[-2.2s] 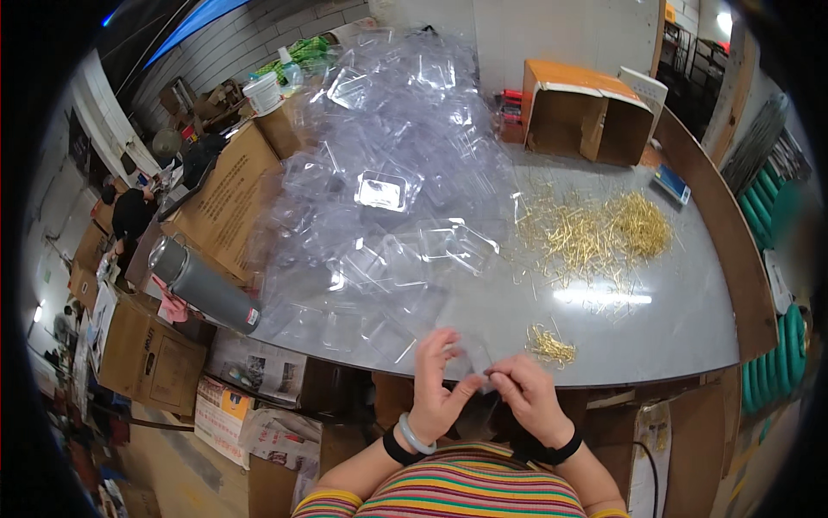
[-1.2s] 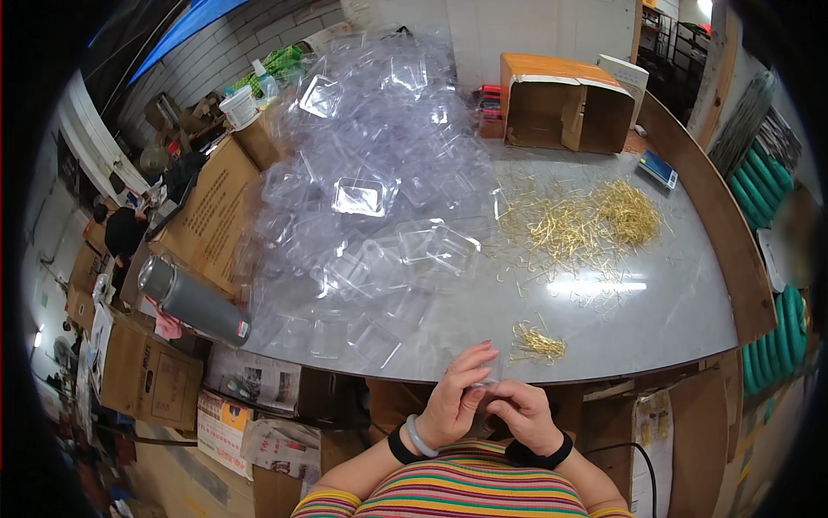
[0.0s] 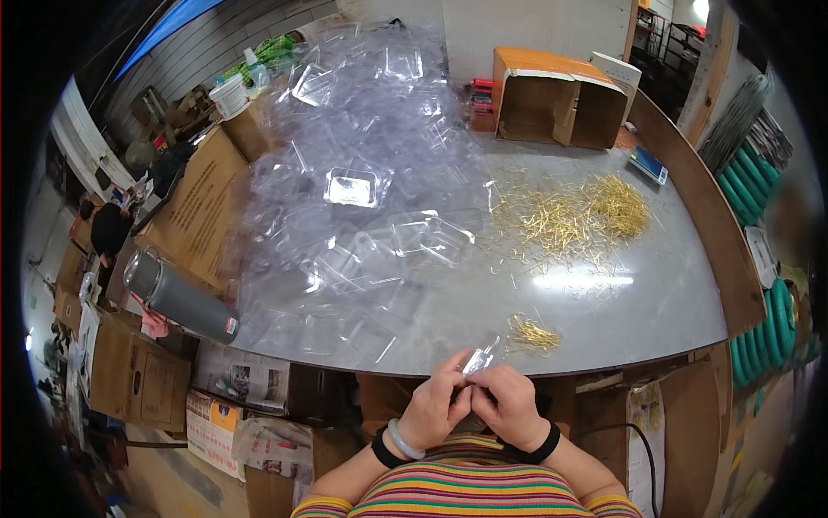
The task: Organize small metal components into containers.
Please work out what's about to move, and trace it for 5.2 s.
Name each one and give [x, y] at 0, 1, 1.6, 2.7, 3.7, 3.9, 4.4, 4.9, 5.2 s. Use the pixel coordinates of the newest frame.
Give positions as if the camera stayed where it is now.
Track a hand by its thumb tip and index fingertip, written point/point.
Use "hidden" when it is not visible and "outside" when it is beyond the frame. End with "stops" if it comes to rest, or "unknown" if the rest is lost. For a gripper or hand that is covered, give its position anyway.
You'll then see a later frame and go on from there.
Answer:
clear plastic tray: [474, 372] [491, 412] [499, 405] [506, 353] stops
clear plastic tray: [479, 361] [460, 294] stops
bunch of gold metal pins: [533, 334] [521, 331] [492, 412] [509, 352] stops
left hand: [463, 386]/[459, 375] [466, 407]/[470, 404] [474, 400]/[487, 387] [501, 377]/[493, 329] [491, 373]/[500, 339] [490, 372]/[499, 339] [489, 376]/[501, 346] stops
right hand: [473, 387]/[471, 379] [532, 348]/[533, 319] [511, 416]/[497, 399] [526, 371]/[531, 347] [527, 360]/[530, 351] [527, 365]/[536, 350] [534, 361]/[536, 356] [532, 359]/[538, 355] [531, 368]/[537, 363]

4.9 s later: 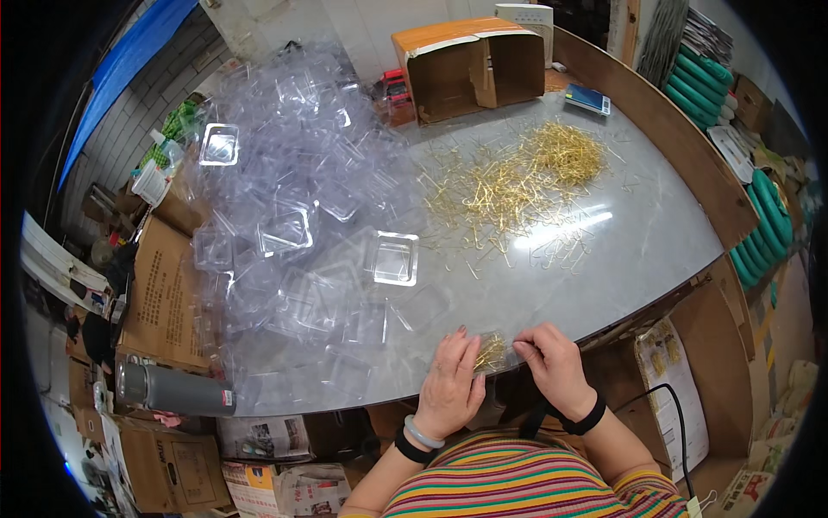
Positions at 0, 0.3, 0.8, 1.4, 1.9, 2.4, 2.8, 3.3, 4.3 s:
clear plastic tray: [489, 352] [490, 351] [486, 350] [481, 353] [463, 359] [449, 364] [439, 368] [440, 362] [434, 337]
bunch of gold metal pins: [489, 352] [490, 350] [486, 347] [482, 353] [460, 358] [445, 365] [435, 370] [438, 362] [435, 338]
left hand: [479, 375]/[477, 340] [479, 375]/[482, 341] [478, 375]/[479, 338] [480, 375]/[474, 336] [479, 372]/[449, 322] [482, 370]/[450, 321] [485, 369]/[449, 320] [486, 368]/[453, 317] [461, 370]/[451, 340]
right hand: [517, 346]/[521, 340] [519, 355]/[525, 347] [513, 351]/[512, 345] [507, 355]/[512, 348] [510, 351]/[513, 339] [501, 351]/[491, 340] [480, 341]/[478, 334] [500, 335]/[489, 327] [543, 307]/[547, 256]

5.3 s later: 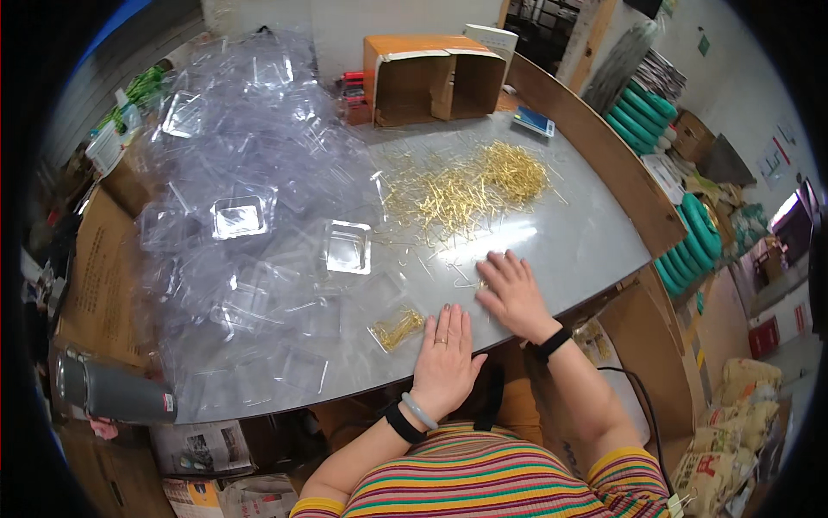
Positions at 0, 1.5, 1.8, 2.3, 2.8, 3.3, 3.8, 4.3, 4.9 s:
small bunch of gold metal pins: [466, 276] [473, 283] [460, 278] [442, 277] [440, 298] [440, 309] [446, 320] [442, 315] [452, 331]
left hand: [482, 358]/[464, 315] [468, 360]/[464, 327] [454, 346]/[432, 304] [459, 342]/[434, 303] [447, 351]/[431, 308] [438, 346]/[438, 317] [435, 349]/[433, 319] [444, 350]/[420, 309] [446, 348]/[438, 304]
right hand: [477, 299]/[482, 265] [477, 308]/[492, 267] [459, 325]/[463, 282] [452, 315]/[459, 281] [475, 330]/[469, 303] [429, 285]/[437, 275] [452, 297]/[436, 297] [453, 342]/[453, 298] [459, 362]/[448, 296]

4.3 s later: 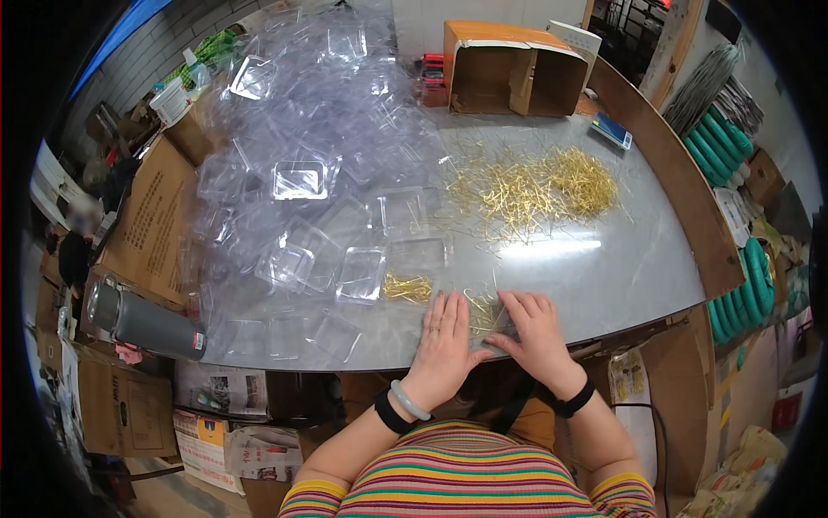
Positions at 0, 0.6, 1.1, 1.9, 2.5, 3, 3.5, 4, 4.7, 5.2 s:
small bunch of gold metal pins: [484, 312] [490, 330] [498, 320] [497, 323] [475, 332] [477, 336] [497, 329] [493, 331] stops
left hand: [478, 347]/[464, 301] [480, 346]/[483, 299] [476, 345]/[485, 305] [475, 344]/[486, 303] [468, 344]/[472, 303] [456, 347]/[460, 328] [473, 347]/[486, 310] [473, 346]/[482, 317] [466, 340]/[477, 307] [480, 347]/[480, 316]
right hand: [489, 342]/[499, 297] [489, 363]/[494, 293] [510, 322]/[514, 298] [508, 338]/[509, 311] [480, 351]/[483, 309] [492, 348]/[488, 318] [514, 350]/[520, 320] [511, 341]/[508, 310] [494, 340]/[483, 316] [512, 253]/[491, 246]

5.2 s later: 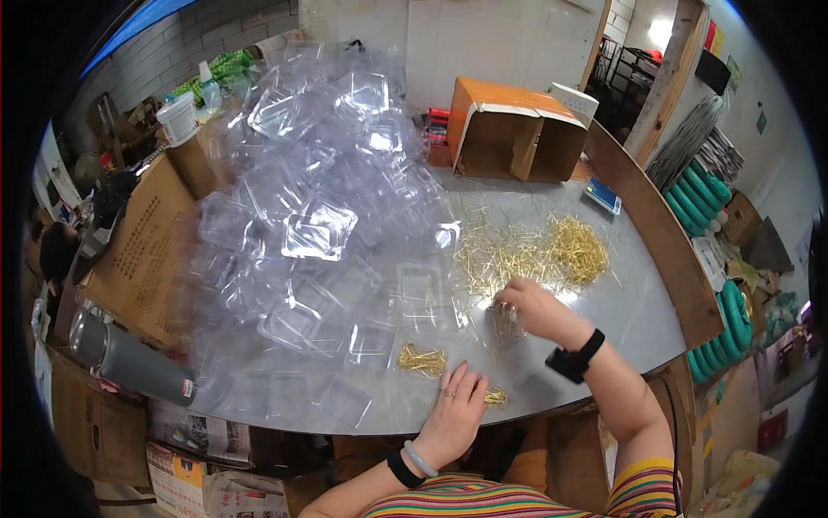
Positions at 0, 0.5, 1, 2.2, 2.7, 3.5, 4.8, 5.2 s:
right hand: [514, 318]/[494, 311] [526, 298]/[513, 289] [474, 317]/[472, 307] [503, 395]/[509, 388] [501, 395]/[497, 370] [501, 420]/[509, 380] [496, 411]/[498, 362] [500, 406]/[497, 372]

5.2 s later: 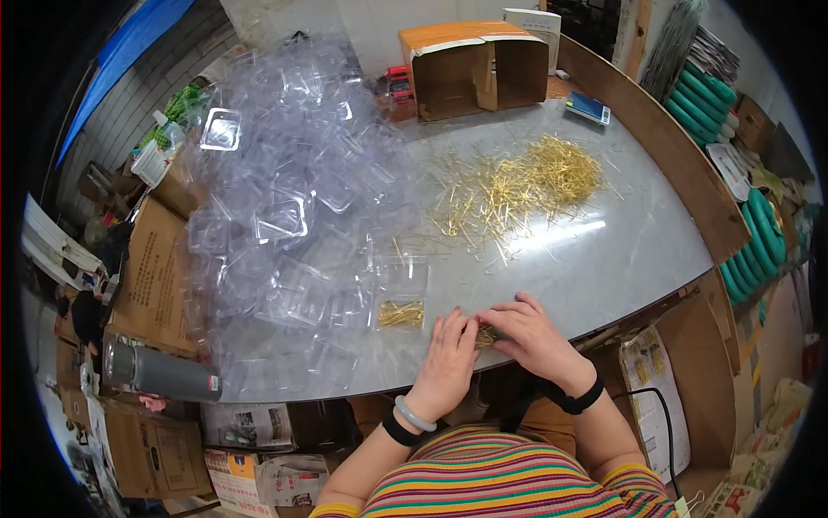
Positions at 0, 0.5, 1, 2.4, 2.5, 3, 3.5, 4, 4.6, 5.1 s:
clear plastic tray: [401, 313] [401, 313] [401, 313] [401, 313] [401, 313] [401, 313] [401, 313] [410, 319] [446, 339] [470, 406]
bunch of gold metal pins: [401, 313] [401, 313] [401, 313] [401, 313] [401, 313] [401, 313] [401, 313] [410, 319] [446, 339] [468, 407]
small bunch of gold metal pins: [485, 337] [485, 336] [468, 344] [475, 339] [474, 340] [483, 335] [475, 340] [488, 327] [495, 327] [484, 323]
left hand: [474, 354]/[474, 318] [470, 354]/[477, 316] [468, 362]/[462, 307] [433, 357]/[424, 352] [461, 360]/[450, 354] [379, 332]/[375, 323] [464, 373]/[462, 345] [402, 351]/[405, 326] [418, 346]/[409, 346] [440, 402]/[445, 404]
right hand: [496, 351]/[482, 314] [497, 343]/[493, 319] [489, 351]/[474, 326] [497, 346]/[491, 334] [497, 345]/[490, 334] [504, 341]/[498, 332] [499, 343]/[490, 334] [511, 333]/[504, 324] [518, 329]/[512, 318] [506, 326]/[498, 314]

